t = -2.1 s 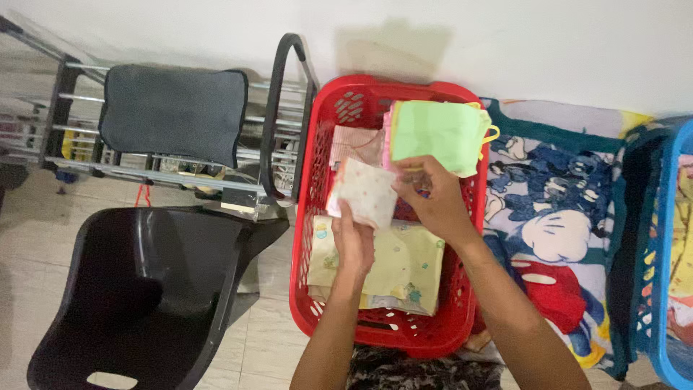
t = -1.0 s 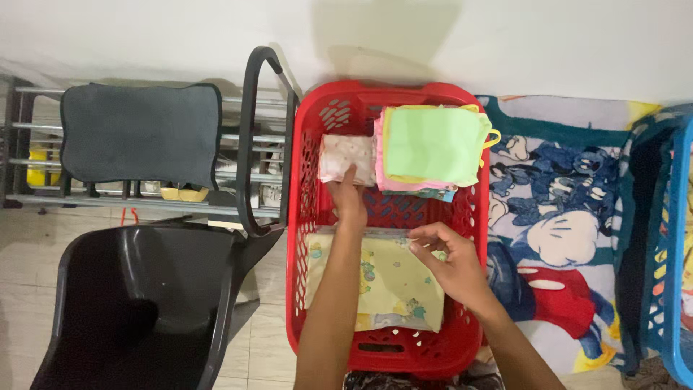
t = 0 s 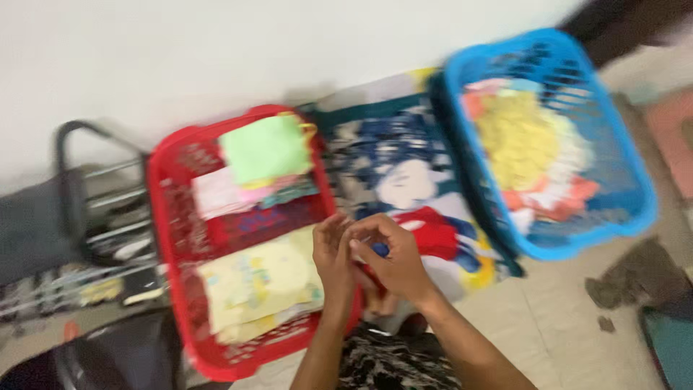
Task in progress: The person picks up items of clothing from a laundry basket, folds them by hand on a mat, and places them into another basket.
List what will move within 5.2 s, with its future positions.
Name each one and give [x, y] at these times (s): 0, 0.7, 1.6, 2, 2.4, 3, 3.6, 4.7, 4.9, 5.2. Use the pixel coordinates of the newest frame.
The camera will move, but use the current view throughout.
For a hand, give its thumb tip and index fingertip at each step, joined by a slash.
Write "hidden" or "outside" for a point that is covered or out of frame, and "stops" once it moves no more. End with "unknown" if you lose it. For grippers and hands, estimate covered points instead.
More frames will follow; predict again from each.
yellow printed long-sleeved baby shirt: [518, 139] [518, 139] [519, 129] [597, 154] [652, 188] [563, 155] [431, 197] [390, 176] [390, 180] [395, 77]
left hand: [345, 232]/[336, 218] [606, 229]/[603, 210] [529, 156]/[528, 147] [604, 138]/[604, 136] [652, 156]/[644, 149] [533, 187]/[533, 177] [388, 224]/[380, 201] [360, 150]/[343, 131] [359, 149]/[350, 148] [364, 70]/[357, 64]
right hand: [354, 244]/[353, 232] [620, 256]/[626, 248] [599, 178]/[596, 168] [618, 157]/[619, 125] [678, 163]/[683, 133] [631, 95]/[624, 99] [478, 149]/[480, 154] [400, 138]/[401, 117] [400, 137]/[404, 133] [436, 52]/[439, 49]

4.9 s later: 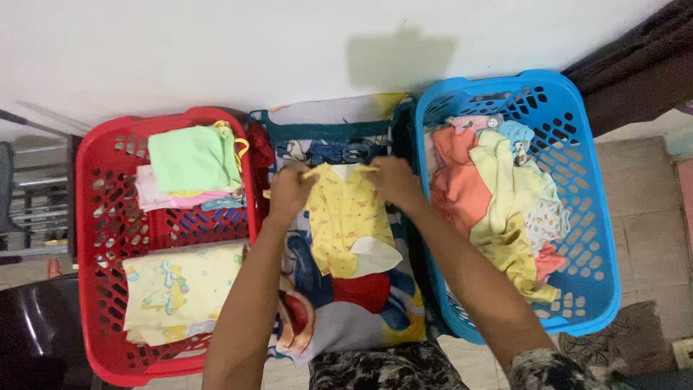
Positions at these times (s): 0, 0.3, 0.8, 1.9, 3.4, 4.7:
yellow printed long-sleeved baby shirt: [346, 217] [343, 129] [342, 179] [345, 215] [358, 217] [356, 217]
left hand: [318, 179]/[311, 175] [299, 122]/[290, 114] [313, 228]/[305, 220] [319, 271]/[313, 266] [348, 273]/[358, 257] [345, 244]/[323, 230]
right hand: [364, 174]/[371, 169] [392, 110]/[399, 106] [380, 225]/[378, 209] [379, 268]/[378, 256] [333, 174]/[332, 169] [333, 203]/[339, 190]

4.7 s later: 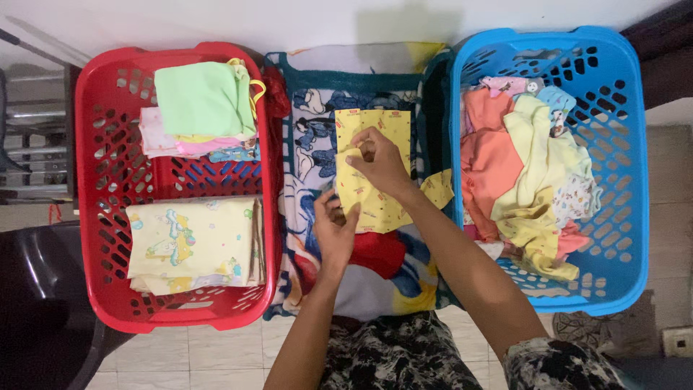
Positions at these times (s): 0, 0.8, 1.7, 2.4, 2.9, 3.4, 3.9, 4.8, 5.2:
yellow printed long-sleeved baby shirt: [371, 179] [372, 179] [364, 178] [365, 168] [363, 170] [359, 170] [351, 172] stops
left hand: [357, 207]/[335, 190] [341, 215]/[334, 212] [331, 219]/[326, 204] [375, 190]/[357, 159] [383, 202]/[351, 160] [379, 202]/[346, 179] [344, 211]/[326, 200] [322, 213]/[304, 197] [320, 211]/[306, 194]
right hand: [348, 161]/[356, 147] [349, 153]/[348, 149] [326, 124]/[331, 115] [410, 190]/[414, 170] [411, 187]/[414, 171] [381, 137]/[387, 132] [362, 120]/[369, 102] [358, 126]/[368, 117] [362, 124]/[379, 113]

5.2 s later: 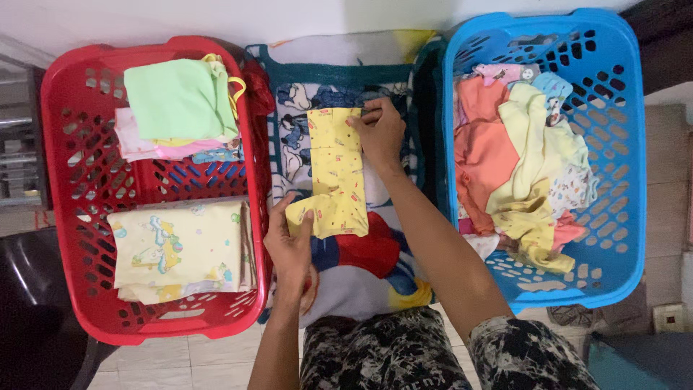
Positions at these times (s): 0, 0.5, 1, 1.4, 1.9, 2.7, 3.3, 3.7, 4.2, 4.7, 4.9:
yellow printed long-sleeved baby shirt: [337, 173] [338, 170] [341, 170] [342, 172] [344, 171] [338, 195] [338, 198] [350, 199] [337, 197] [254, 223] [184, 223]
left hand: [308, 212]/[291, 195] [327, 196]/[338, 172] [343, 156]/[334, 150] [343, 157]/[335, 150] [341, 165]/[324, 149] [287, 183]/[300, 172] [317, 201]/[302, 186] [370, 205]/[356, 173] [360, 239]/[328, 207] [267, 241]/[250, 222] [192, 231]/[188, 219]
right hand: [348, 119]/[366, 107] [344, 231]/[354, 211] [357, 212]/[367, 196] [356, 216]/[368, 200] [364, 203]/[374, 192] [343, 176]/[346, 168] [361, 228]/[352, 221] [382, 253]/[381, 239] [355, 205]/[367, 187] [265, 247]/[261, 240] [206, 263]/[194, 255]

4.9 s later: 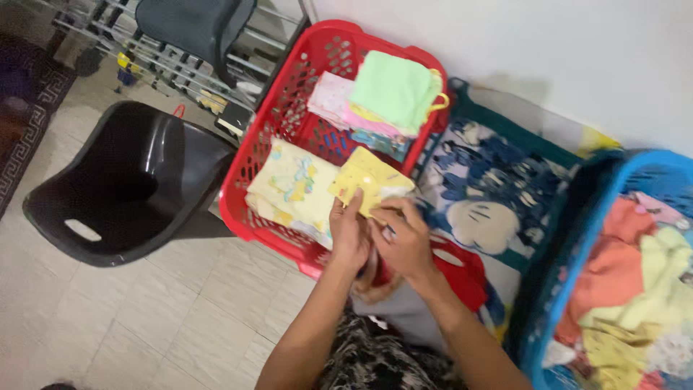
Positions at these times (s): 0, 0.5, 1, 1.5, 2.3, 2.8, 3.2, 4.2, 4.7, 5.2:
yellow printed long-sleeved baby shirt: [370, 182] [334, 110] [348, 116] [339, 91] stops
yellow printed baby shirt: [619, 349] [619, 349] [619, 349] [619, 349] [619, 349] [619, 349] [619, 349] outside outside [547, 254]
left hand: [359, 192]/[357, 182] [327, 122]/[324, 113] [347, 128]/[346, 124] [392, 174]/[393, 156] outside outside outside outside [658, 334]/[639, 325] [464, 243]/[470, 230]
right hand: [372, 221]/[373, 209] [351, 158]/[352, 151] [345, 157]/[345, 150] [354, 166]/[360, 155] outside outside outside outside outside outside

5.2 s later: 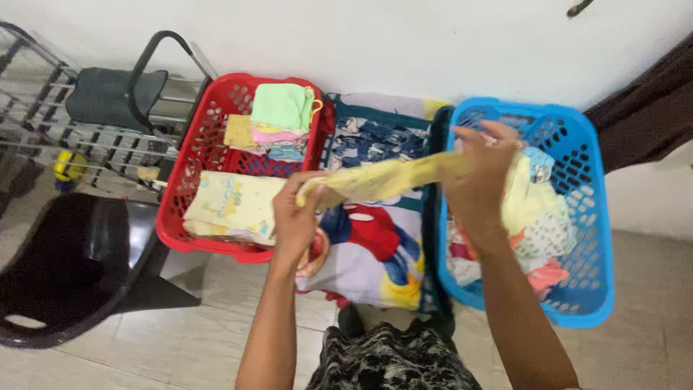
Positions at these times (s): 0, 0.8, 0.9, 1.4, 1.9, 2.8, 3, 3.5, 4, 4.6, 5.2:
yellow printed baby shirt: [379, 179] [325, 155] [340, 166] [364, 142] [372, 144] [364, 176] [365, 174] [370, 181] stops
left hand: [322, 186]/[323, 176] [312, 170]/[311, 138] [330, 172]/[320, 145] [339, 129]/[327, 120] [336, 181]/[338, 171] [327, 221]/[335, 213] [344, 218]/[347, 205] [369, 216]/[360, 191] [340, 206]/[328, 188] [355, 218]/[357, 206] [353, 157]/[346, 157]
right hand: [448, 154]/[455, 127] [343, 167]/[334, 148] [356, 159]/[348, 147] [409, 121]/[412, 118] [409, 183]/[404, 174] [386, 224]/[382, 209] [349, 173]/[352, 165] [325, 152]/[324, 147] [356, 154]/[352, 143] [375, 163]/[376, 152] [367, 155]/[377, 143]

